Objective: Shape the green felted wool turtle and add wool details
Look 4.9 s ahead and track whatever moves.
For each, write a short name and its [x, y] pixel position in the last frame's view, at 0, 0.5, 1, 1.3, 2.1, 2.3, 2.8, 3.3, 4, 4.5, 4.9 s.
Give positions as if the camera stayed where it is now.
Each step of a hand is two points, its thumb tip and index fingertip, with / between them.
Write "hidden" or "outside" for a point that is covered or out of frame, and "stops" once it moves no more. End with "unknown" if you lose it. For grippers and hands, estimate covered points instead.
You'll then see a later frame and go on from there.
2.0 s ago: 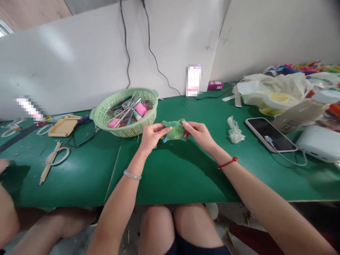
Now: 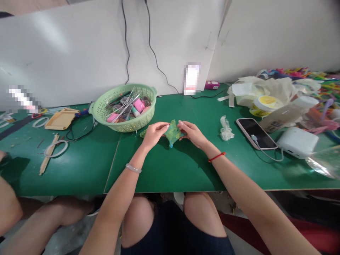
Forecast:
green felted wool turtle body: [173, 133] [174, 142] [175, 149] stops
small green and yellow wool piece: hidden hidden hidden hidden hidden hidden hidden [172, 124] [176, 122] [190, 115] [173, 117]
left hand: [171, 125]/[171, 125] [155, 112]/[159, 116] [159, 129]/[157, 122] [160, 135]/[160, 122] [160, 133]/[171, 121] [162, 134]/[173, 122] [173, 133]/[169, 120] [172, 130]/[169, 120] [171, 132]/[169, 123] [163, 129]/[159, 118] [168, 129]/[162, 117]
right hand: [177, 120]/[177, 128] [175, 142]/[178, 137] [178, 122]/[186, 133] [182, 119]/[182, 127] [173, 124]/[172, 124] [168, 125]/[172, 128] [164, 120]/[173, 127] [172, 113]/[174, 123] [166, 119]/[169, 123] [183, 108]/[184, 113] [174, 114]/[171, 115]

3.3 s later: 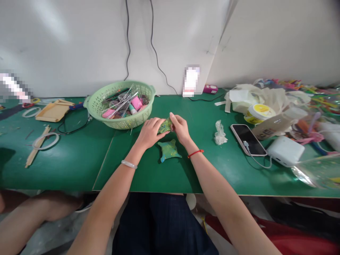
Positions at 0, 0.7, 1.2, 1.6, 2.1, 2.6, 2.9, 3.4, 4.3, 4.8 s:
small green and yellow wool piece: [168, 124] [172, 123] [187, 117] [169, 118] [163, 126] [160, 124] [159, 123] [162, 123] [161, 126] [160, 125]
left hand: [167, 130]/[166, 120] [166, 132]/[166, 123] [159, 128]/[156, 118] [164, 129]/[159, 116] [163, 128]/[164, 122] [161, 118]/[162, 129] [158, 116]/[161, 125] [162, 120]/[161, 121] stops
right hand: [169, 113]/[170, 123] [162, 119]/[165, 124] [181, 109]/[181, 115] [170, 115]/[168, 115] [164, 118]/[163, 123] [158, 127]/[155, 118] [159, 128]/[158, 121] [159, 125]/[159, 122] [160, 128]/[163, 131] [163, 123]/[161, 128]

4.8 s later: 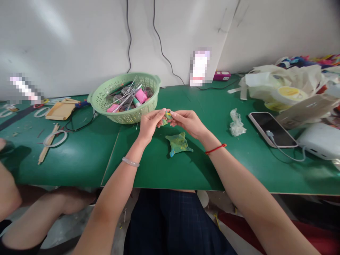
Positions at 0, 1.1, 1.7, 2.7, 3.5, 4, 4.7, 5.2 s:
left hand: [168, 108]/[169, 112] [166, 107]/[169, 110] [174, 116]/[169, 117] [171, 112]/[170, 113] [171, 112]/[167, 111] [172, 116]/[165, 109] [179, 122]/[175, 118] [173, 120]/[173, 119]
right hand: [171, 113]/[168, 119] [171, 110]/[169, 117] [170, 112]/[173, 114] [169, 111]/[163, 108] [165, 118]/[164, 112] [170, 114]/[167, 107] [168, 114]/[176, 124] [166, 118]/[174, 126]

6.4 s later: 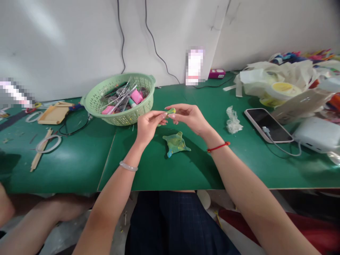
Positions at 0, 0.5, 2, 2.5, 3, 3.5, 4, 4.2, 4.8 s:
left hand: [168, 112]/[166, 114] [170, 113]/[165, 118] [171, 113]/[163, 120] [173, 114]/[168, 124] [168, 111]/[167, 124] [175, 119]/[168, 119] [161, 105]/[165, 113] [159, 104]/[166, 112] [164, 108]/[167, 112]
right hand: [167, 117]/[165, 110] [167, 117]/[165, 111] [168, 110]/[164, 110] [167, 112]/[165, 112] [170, 108]/[168, 110] [169, 109]/[168, 110] [168, 111]/[168, 111] [167, 113]/[171, 112] [171, 107]/[176, 111]

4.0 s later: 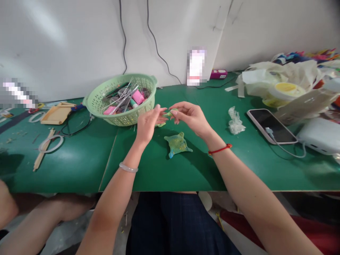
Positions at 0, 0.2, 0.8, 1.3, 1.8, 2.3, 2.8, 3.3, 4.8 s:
green felted wool turtle body: [177, 144] [177, 144] [177, 144] [178, 143] [172, 122] [169, 120] [171, 120] [170, 118] [169, 116]
small green and yellow wool piece: [168, 114] [170, 114] [171, 111] [177, 110] [178, 109] [177, 110] [177, 106] [177, 104] [178, 102]
left hand: [163, 106]/[167, 113] [161, 104]/[168, 112] [166, 108]/[168, 113] [183, 152]/[175, 138] [176, 123]/[171, 117] [173, 118]/[168, 114] [177, 118]/[170, 114] [170, 112]/[167, 111] [173, 111]/[165, 110]
right hand: [170, 112]/[170, 111] [169, 113]/[173, 113] [173, 107]/[178, 112] [176, 103]/[185, 107] [179, 104]/[182, 105] [175, 108]/[176, 108] [174, 107]/[176, 107] [181, 101]/[178, 102] [178, 100]/[180, 99]

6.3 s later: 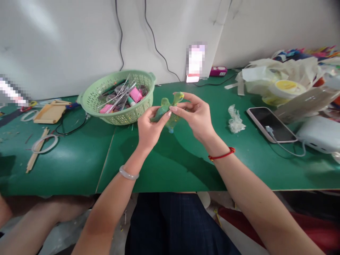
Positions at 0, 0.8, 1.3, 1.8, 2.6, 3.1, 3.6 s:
green felted wool turtle body: [170, 116] [163, 123] stops
small green and yellow wool piece: [178, 97] [157, 105] [161, 100] [162, 101] [160, 105] [159, 106] [162, 99]
left hand: [174, 111]/[166, 111] [166, 109]/[163, 106] [160, 104]/[160, 109] unknown
right hand: [169, 108]/[173, 96] [159, 121]/[170, 123] [161, 115]/[174, 121] [160, 115]/[172, 120] [160, 118]/[174, 122] [159, 119]/[173, 124] [161, 115]/[176, 121]

